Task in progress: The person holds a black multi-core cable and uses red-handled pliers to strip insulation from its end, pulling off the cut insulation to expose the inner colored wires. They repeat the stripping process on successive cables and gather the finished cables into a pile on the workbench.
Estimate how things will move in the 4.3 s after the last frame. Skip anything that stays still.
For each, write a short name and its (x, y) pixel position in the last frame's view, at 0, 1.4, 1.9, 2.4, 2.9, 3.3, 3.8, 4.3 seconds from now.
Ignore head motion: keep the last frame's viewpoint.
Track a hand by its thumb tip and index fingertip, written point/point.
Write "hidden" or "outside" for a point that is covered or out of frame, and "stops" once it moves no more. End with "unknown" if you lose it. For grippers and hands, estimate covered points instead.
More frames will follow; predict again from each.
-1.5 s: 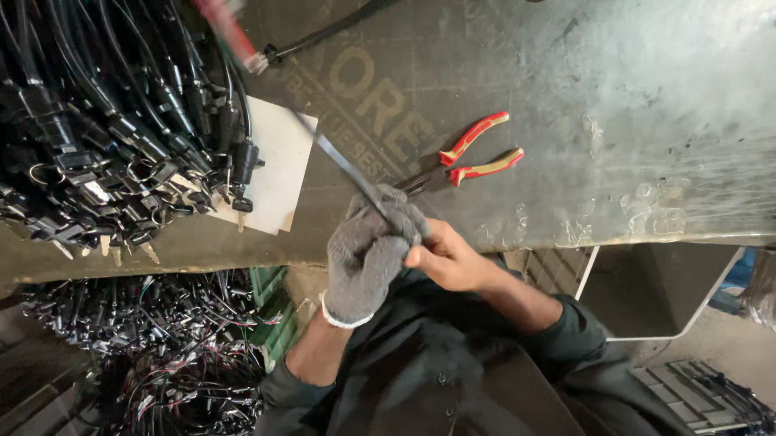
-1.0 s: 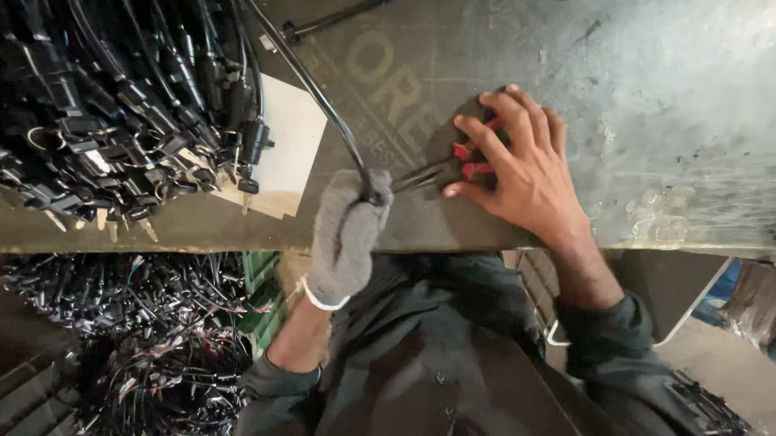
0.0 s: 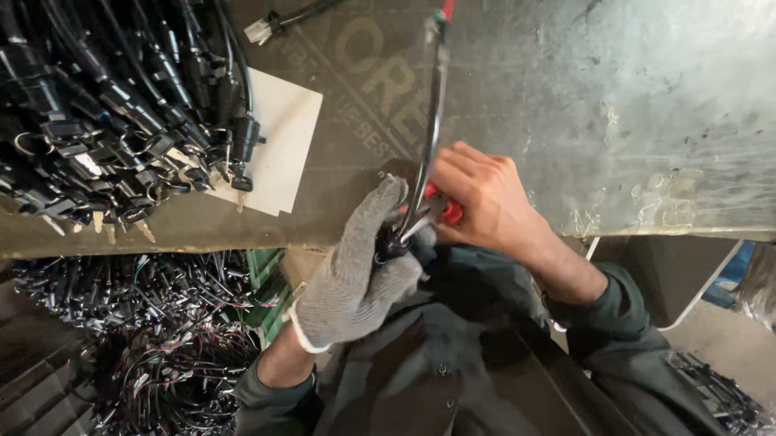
red-handled pliers: (439, 206) (449, 221) (466, 108) stops
black cable with key switch: (434, 121) (485, 147) hidden hidden hidden hidden hidden hidden
black cable with key switch: (318, 7) (318, 7) (318, 7) (445, 141) (447, 190) (386, 246) (513, 310) (486, 259)
left hand: (409, 262)/(379, 183) (422, 279)/(421, 209) (197, 146)/(102, 98) (418, 192)/(383, 126) (391, 215)/(406, 191) (259, 249)/(315, 196) (491, 307)/(496, 268) (469, 260)/(448, 225)
right hand: (422, 210)/(436, 187) (414, 226)/(432, 199) (465, 83)/(494, 27) (439, 154)/(469, 111) (421, 229)/(397, 229) (389, 239)/(394, 221) (537, 312)/(477, 301) (692, 197)/(581, 261)

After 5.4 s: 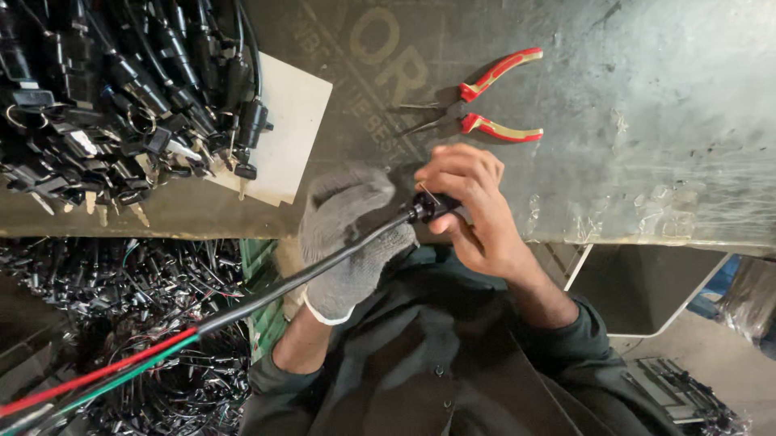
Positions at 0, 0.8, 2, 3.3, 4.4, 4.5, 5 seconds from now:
red-handled pliers: (475, 108) (475, 108) (475, 108) (449, 211) (458, 221) (458, 225) (451, 229)
black cable with key switch: (291, 283) (286, 195) (402, 77) (575, 153) (517, 108) (525, 124) (578, 238)
left hand: (413, 234)/(395, 209) (413, 221)/(396, 170) (416, 209)/(428, 192) (393, 223)/(419, 193) (412, 231)/(393, 193) (405, 233)/(398, 192) (429, 294)/(444, 229)
right hand: (423, 221)/(423, 181) (428, 215)/(428, 186) (430, 211)/(420, 201) (404, 211)/(451, 192) (450, 222)/(461, 204) (447, 227)/(456, 205) (403, 233)/(437, 216)

